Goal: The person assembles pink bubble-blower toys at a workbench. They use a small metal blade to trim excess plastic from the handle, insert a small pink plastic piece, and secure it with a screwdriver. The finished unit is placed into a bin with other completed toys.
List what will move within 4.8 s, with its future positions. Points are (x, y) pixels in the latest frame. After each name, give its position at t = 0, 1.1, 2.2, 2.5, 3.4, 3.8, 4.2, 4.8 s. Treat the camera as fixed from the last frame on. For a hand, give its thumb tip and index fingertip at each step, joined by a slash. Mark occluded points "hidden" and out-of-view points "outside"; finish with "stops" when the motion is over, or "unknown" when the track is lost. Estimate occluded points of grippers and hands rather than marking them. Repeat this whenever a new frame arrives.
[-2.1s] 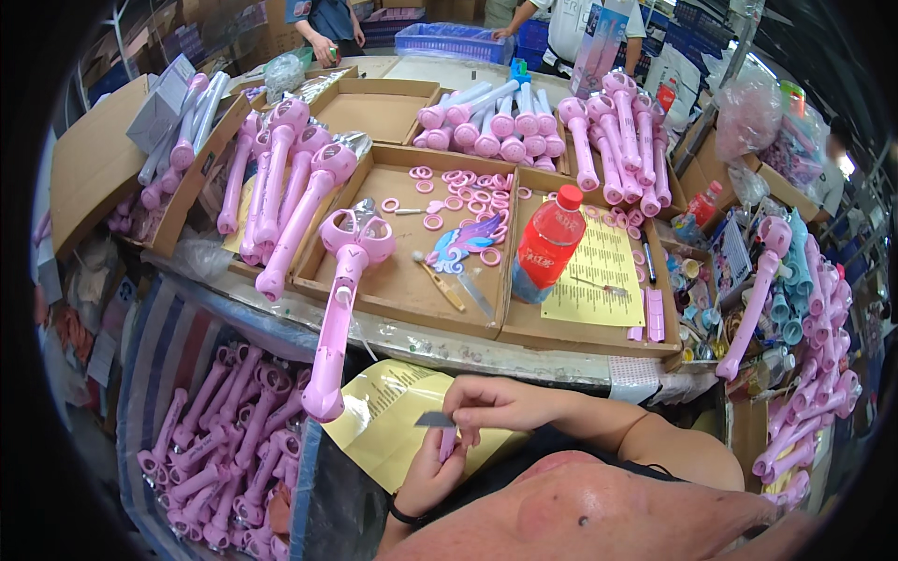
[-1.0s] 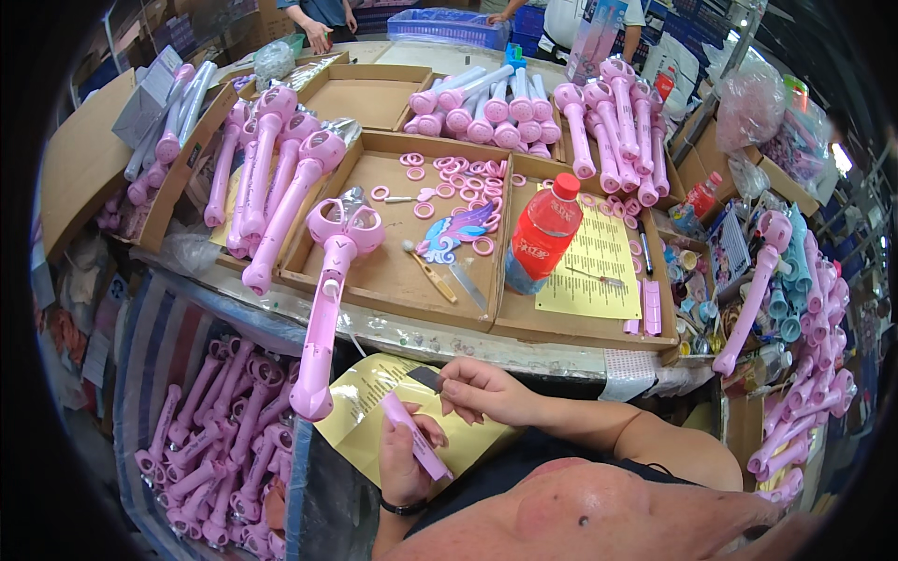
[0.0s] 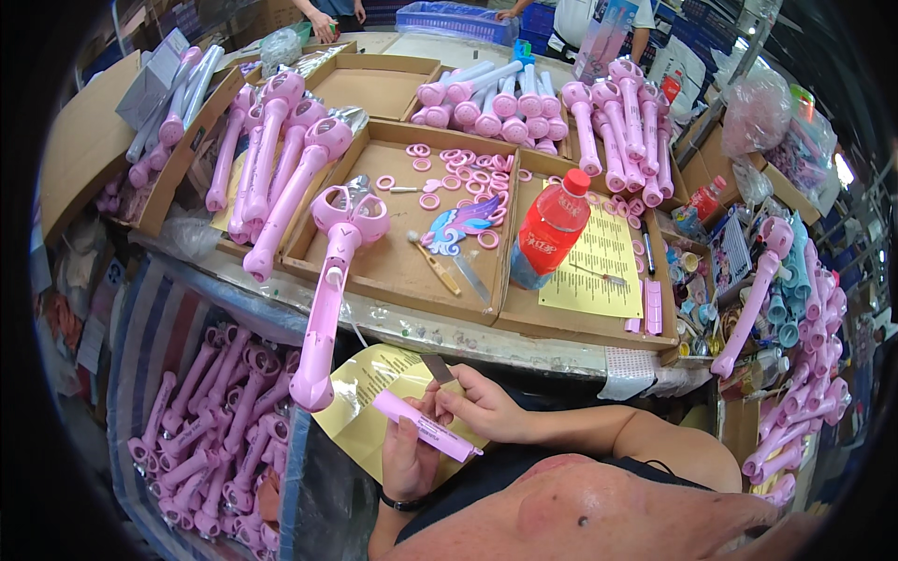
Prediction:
small knife with yellowish handle: (448, 380) (487, 319) (515, 293) (545, 295) (467, 412) stops
small pink plastic cover: (425, 426) (428, 430) (435, 433) (440, 431) (446, 421) stops
left hand: (403, 420)/(416, 400) (415, 420)/(424, 405) (425, 424)/(435, 409) (430, 420)/(438, 406) (468, 432)/(451, 410) stops
right hand: (440, 397)/(426, 389) (485, 321)/(471, 332) (513, 301)/(529, 286) (549, 306)/(560, 293) (464, 432)/(472, 401) stops

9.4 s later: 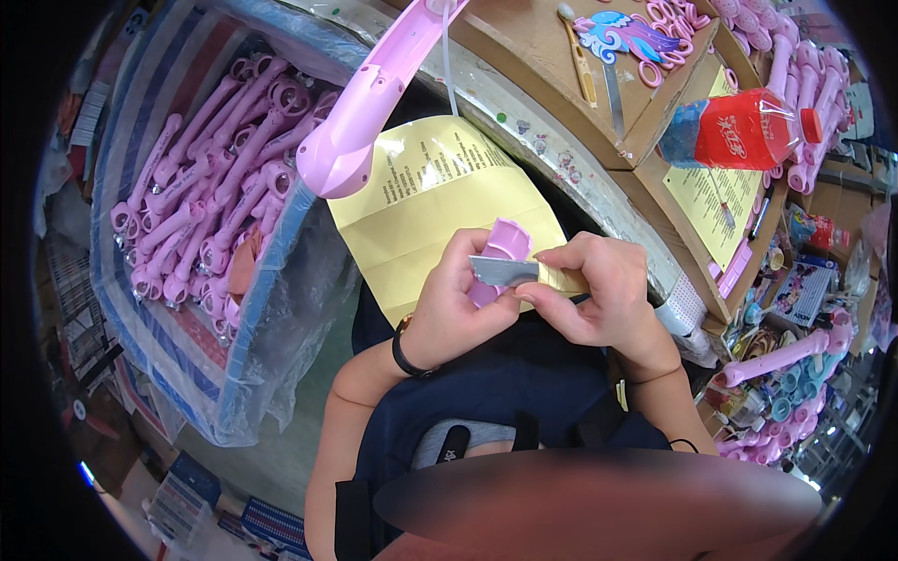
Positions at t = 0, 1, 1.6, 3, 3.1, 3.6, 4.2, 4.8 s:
small knife with yellowish handle: (536, 273) (768, 246) (740, 185) stops
small pink plastic cover: (498, 259) (481, 295) (521, 341) (564, 254) (563, 250) (653, 238) (721, 229) (721, 229)
pink bubble wand toy: (414, 34) (414, 34) (414, 34) (414, 34) (430, 17) (445, 102) (424, 179) (453, 194)
left hand: (523, 296)/(508, 245) (485, 255)/(524, 275) (520, 293)/(523, 301) (355, 64)/(385, 71) (394, 36)/(420, 62) (442, 167)/(459, 113) (419, 231)/(447, 179) (460, 212)/(465, 190)
right hand: (519, 292)/(554, 266) (753, 235)/(780, 240) (509, 297)/(480, 280) (522, 300)/(525, 246) (529, 287)/(538, 235) (704, 195)/(725, 174) (489, 286)/(488, 256) (496, 292)/(480, 283)

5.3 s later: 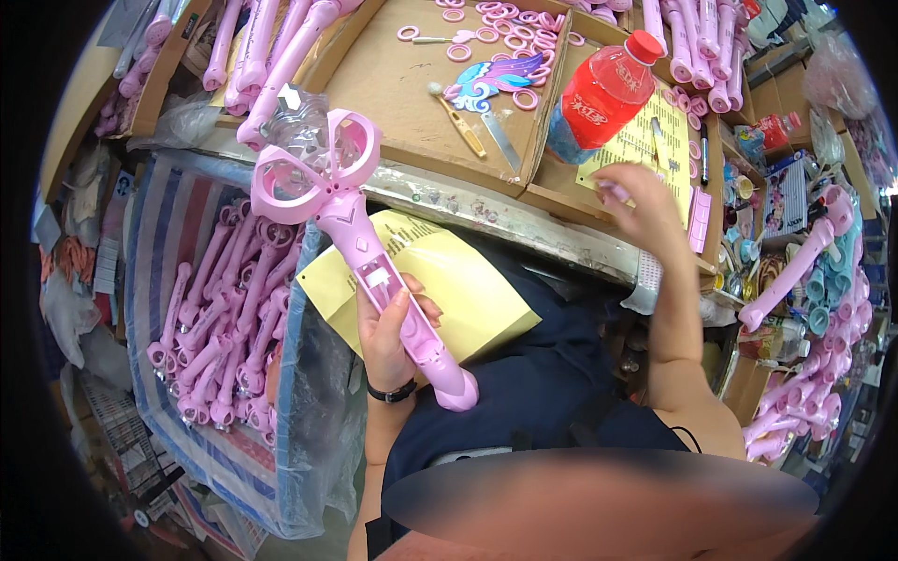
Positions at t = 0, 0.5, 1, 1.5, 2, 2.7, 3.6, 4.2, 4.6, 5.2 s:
small pink plastic cover: (617, 192) (628, 195) (434, 297) (397, 322) (401, 326) (392, 325) (404, 330) (397, 319) (380, 322) (386, 316)
pink bubble wand toy: (373, 269) (364, 273) (368, 275) (368, 281) (369, 288) (367, 290) (367, 280) (374, 269) (362, 278) (366, 273)
small screwdriver: (669, 174) (669, 174) (669, 174) (669, 174) (669, 174) (669, 174) (669, 174) (681, 189) (468, 354) (473, 351)
left hand: (391, 290)/(392, 265) (321, 284)/(388, 263) (331, 298)/(383, 258) (351, 314)/(371, 264) (384, 304)/(361, 267) (415, 304)/(363, 278) (400, 313)/(379, 277) (378, 305)/(384, 268) (350, 298)/(373, 270) (353, 296)/(369, 263)
right hand: (607, 205)/(601, 186) (647, 201)/(643, 178) (469, 319)/(458, 275) (420, 335)/(416, 291) (449, 340)/(435, 345) (461, 339)/(441, 354) (664, 162)/(669, 148) (685, 175)/(681, 172) (511, 346)/(500, 336) (516, 344)/(509, 334)

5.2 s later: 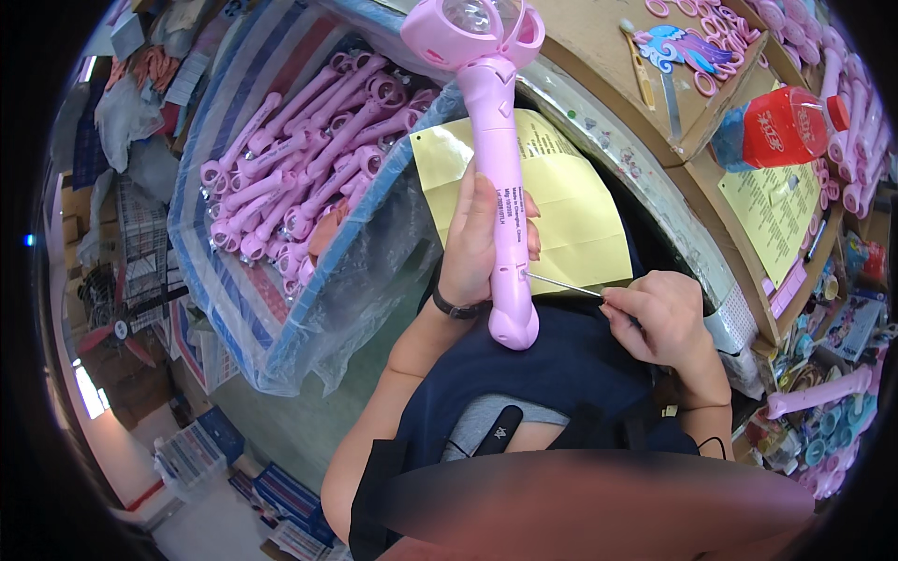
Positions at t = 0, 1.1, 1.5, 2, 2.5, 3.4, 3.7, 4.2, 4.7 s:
small pink plastic cover: (512, 213) (513, 209) (515, 214) (517, 221) (524, 230) (529, 247) (540, 265) (642, 226) (865, 119)
pink bubble wand toy: (500, 161) (501, 157) (502, 161) (504, 166) (499, 178) (479, 188) (480, 195) (616, 124) hidden
small screwdriver: (592, 293) (593, 270) (593, 269) (680, 244) (769, 226) stops
left hand: (477, 178)/(501, 153) (495, 182)/(491, 148) unknown
right hand: (609, 305)/(613, 293) (621, 271)/(627, 276) (616, 269)/(624, 271) (705, 254)/(703, 254) (569, 321)/(571, 255) (567, 316)/(557, 273) (570, 316)/(558, 272) (629, 323)/(632, 266) (851, 122)/(848, 122)

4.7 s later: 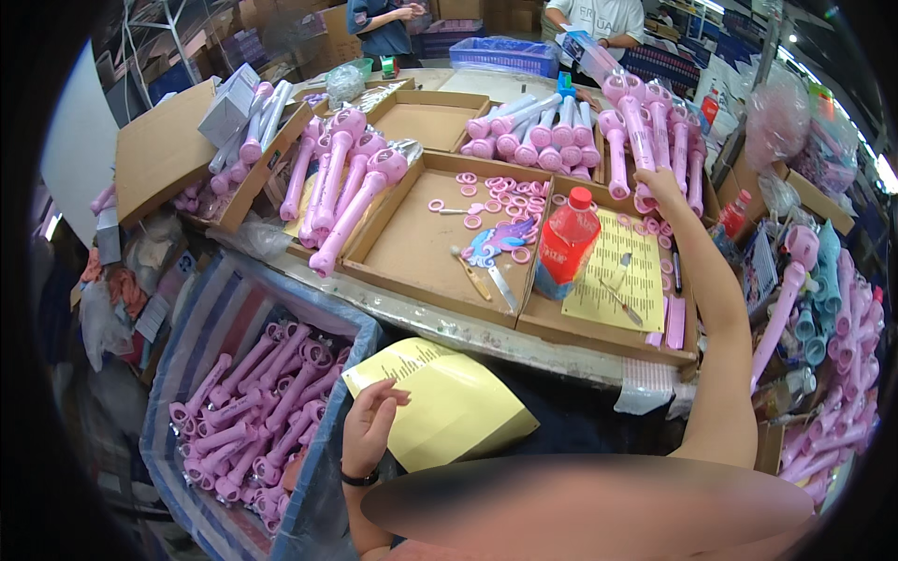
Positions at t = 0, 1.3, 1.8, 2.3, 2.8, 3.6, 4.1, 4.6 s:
pink bubble wand toy: (638, 135) (593, 131) stops
creased yellow sticker sheet: (442, 404) (438, 404) (433, 405) stops
clear sticker with black text: hidden hidden hidden hidden hidden hidden (402, 367) (398, 344)
left hand: (392, 401)/(393, 381) (358, 417)/(359, 410) (394, 404)/(395, 388) (404, 397)/(406, 385) (404, 397)/(403, 381) (404, 398)/(403, 382) (406, 399)/(404, 383) (405, 406)/(404, 393)
right hand: (635, 172)/(637, 174) (644, 240)/(648, 229) (418, 386)/(397, 363) (410, 382)/(402, 373) (412, 375)/(403, 371) (410, 377)/(404, 371) (407, 365)/(407, 363) (405, 330)/(406, 338)

